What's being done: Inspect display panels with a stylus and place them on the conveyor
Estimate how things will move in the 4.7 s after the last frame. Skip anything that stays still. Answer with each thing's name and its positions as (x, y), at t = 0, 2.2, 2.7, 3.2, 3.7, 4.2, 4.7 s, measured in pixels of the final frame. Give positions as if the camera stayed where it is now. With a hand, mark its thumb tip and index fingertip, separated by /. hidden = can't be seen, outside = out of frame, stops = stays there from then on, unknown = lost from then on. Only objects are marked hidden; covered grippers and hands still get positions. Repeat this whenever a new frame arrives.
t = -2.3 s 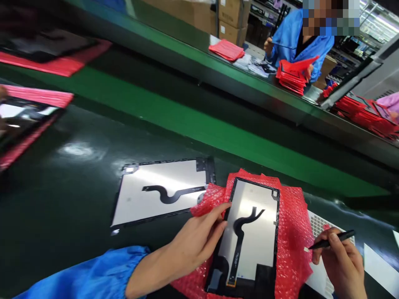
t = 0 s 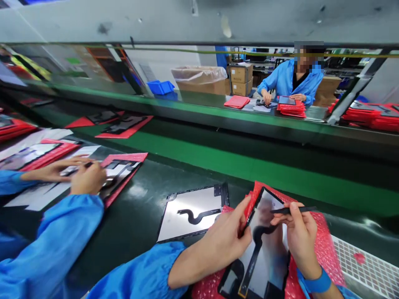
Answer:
black stylus-like tweezers: (293, 210) hidden (325, 247) (323, 249) (325, 246) (330, 246) (373, 255)
display panel with flex cable: (261, 248) (255, 159) stops
display panel with flex cable: (193, 213) (192, 224) (194, 231) (231, 232) (272, 233) (272, 233) outside
red bubble wrap sleeve: (268, 245) (257, 162) stops
left hand: (245, 229)/(253, 200) (202, 191)/(194, 195) (207, 195)/(198, 203) unknown

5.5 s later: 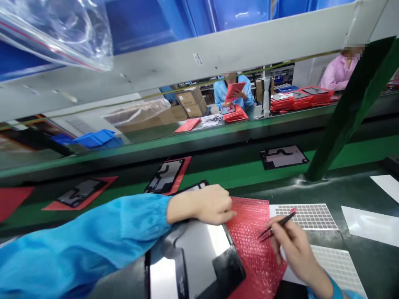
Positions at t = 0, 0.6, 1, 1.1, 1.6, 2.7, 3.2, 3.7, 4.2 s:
black stylus-like tweezers: (277, 226) (286, 210) (287, 209) (287, 209) (268, 204) (257, 206) (279, 204) (344, 249) (336, 237)
display panel with flex cable: (192, 249) (228, 250) stops
left hand: (235, 214)/(217, 219) (262, 249)/(256, 243) (240, 273)/(240, 246) (241, 273)/(241, 247) (250, 266)/(248, 246) (256, 264)/(253, 230) (257, 264)/(252, 229) (254, 258)/(250, 229) (255, 260)/(251, 228)
right hand: (272, 223)/(266, 231) (277, 207)/(283, 214) (278, 207)/(284, 213) (278, 206)/(285, 212) (263, 200)/(268, 210) (250, 203)/(257, 212) (273, 202)/(274, 207) (332, 244)/(333, 247) (324, 235)/(327, 239)

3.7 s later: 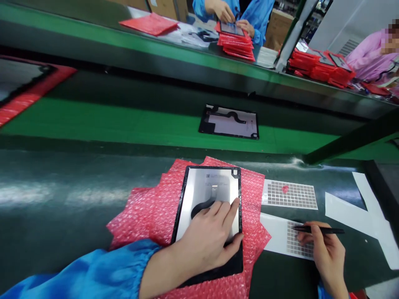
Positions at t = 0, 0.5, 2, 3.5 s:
black stylus-like tweezers: (319, 230) (314, 219) (208, 177) (251, 195)
display panel with flex cable: (209, 221) (209, 220) (210, 208) (176, 104)
left hand: (238, 231)/(238, 202) (238, 232)/(238, 201) (218, 262)/(218, 223) (151, 221)/(153, 233)
right hand: (311, 225)/(307, 224) (306, 217)/(304, 218) (194, 172)/(203, 181) (245, 192)/(243, 194)

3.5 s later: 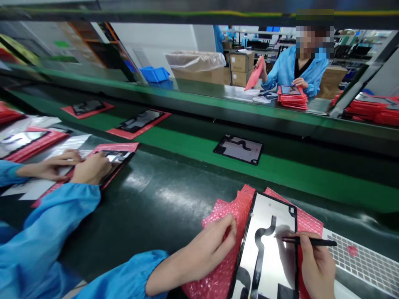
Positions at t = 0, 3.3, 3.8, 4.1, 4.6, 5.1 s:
black stylus-like tweezers: (307, 241) (354, 238) (359, 238) (345, 240) (321, 241) (322, 241)
display panel with flex cable: (239, 149) hidden (273, 244) stops
right hand: (301, 235)/(296, 237) (348, 231)/(341, 234) (354, 228)/(347, 235) (340, 230)/(334, 239) (315, 232)/(310, 242) (314, 234)/(309, 243)

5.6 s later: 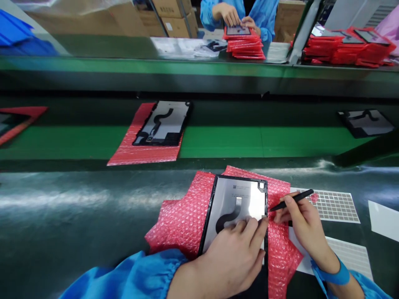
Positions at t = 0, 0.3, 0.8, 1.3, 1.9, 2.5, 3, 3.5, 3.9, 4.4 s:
black stylus-like tweezers: (292, 200) (359, 238) (360, 247) (356, 243) (358, 236) (236, 194) (236, 192) (238, 191) (256, 195) (282, 204)
display panel with flex cable: (235, 228) (233, 233) (231, 232) (233, 234) (234, 236) (240, 228) (240, 226) (242, 227) (245, 230) (243, 226)
left hand: (260, 253)/(266, 221) (256, 247)/(263, 216) (253, 246)/(264, 217) (226, 242)/(241, 232) (209, 225)/(218, 209) (207, 225)/(214, 212) (207, 225)/(212, 211) (209, 226)/(216, 206) (212, 226)/(200, 234) (222, 244)/(219, 218)
right hand: (287, 195)/(283, 202) (349, 230)/(340, 230) (352, 244)/(344, 242) (346, 238)/(340, 237) (355, 227)/(345, 234) (223, 187)/(229, 196) (222, 186)/(227, 194) (223, 188)/(229, 193) (246, 188)/(246, 194) (280, 196)/(272, 199)

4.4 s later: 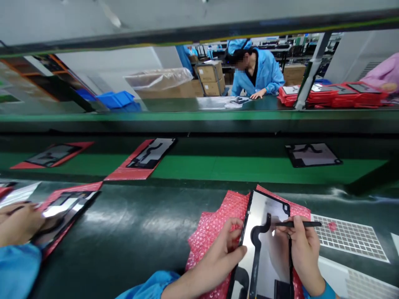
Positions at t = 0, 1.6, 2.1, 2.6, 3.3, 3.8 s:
black stylus-like tweezers: (298, 224) (341, 225) (355, 219) (334, 215) (334, 214) (300, 219)
display panel with flex cable: (263, 248) (192, 166) stops
display panel with flex cable: (314, 154) (284, 154) (267, 224) (265, 257) stops
red bubble wrap sleeve: (273, 245) (196, 169) stops
left hand: (249, 252)/(244, 231) (272, 149)/(269, 150) (265, 264)/(261, 229) unknown
right hand: (296, 216)/(289, 220) (340, 216)/(328, 219) (349, 212)/(341, 214) (326, 210)/(325, 212) (330, 207)/(328, 213) (294, 213)/(295, 221)

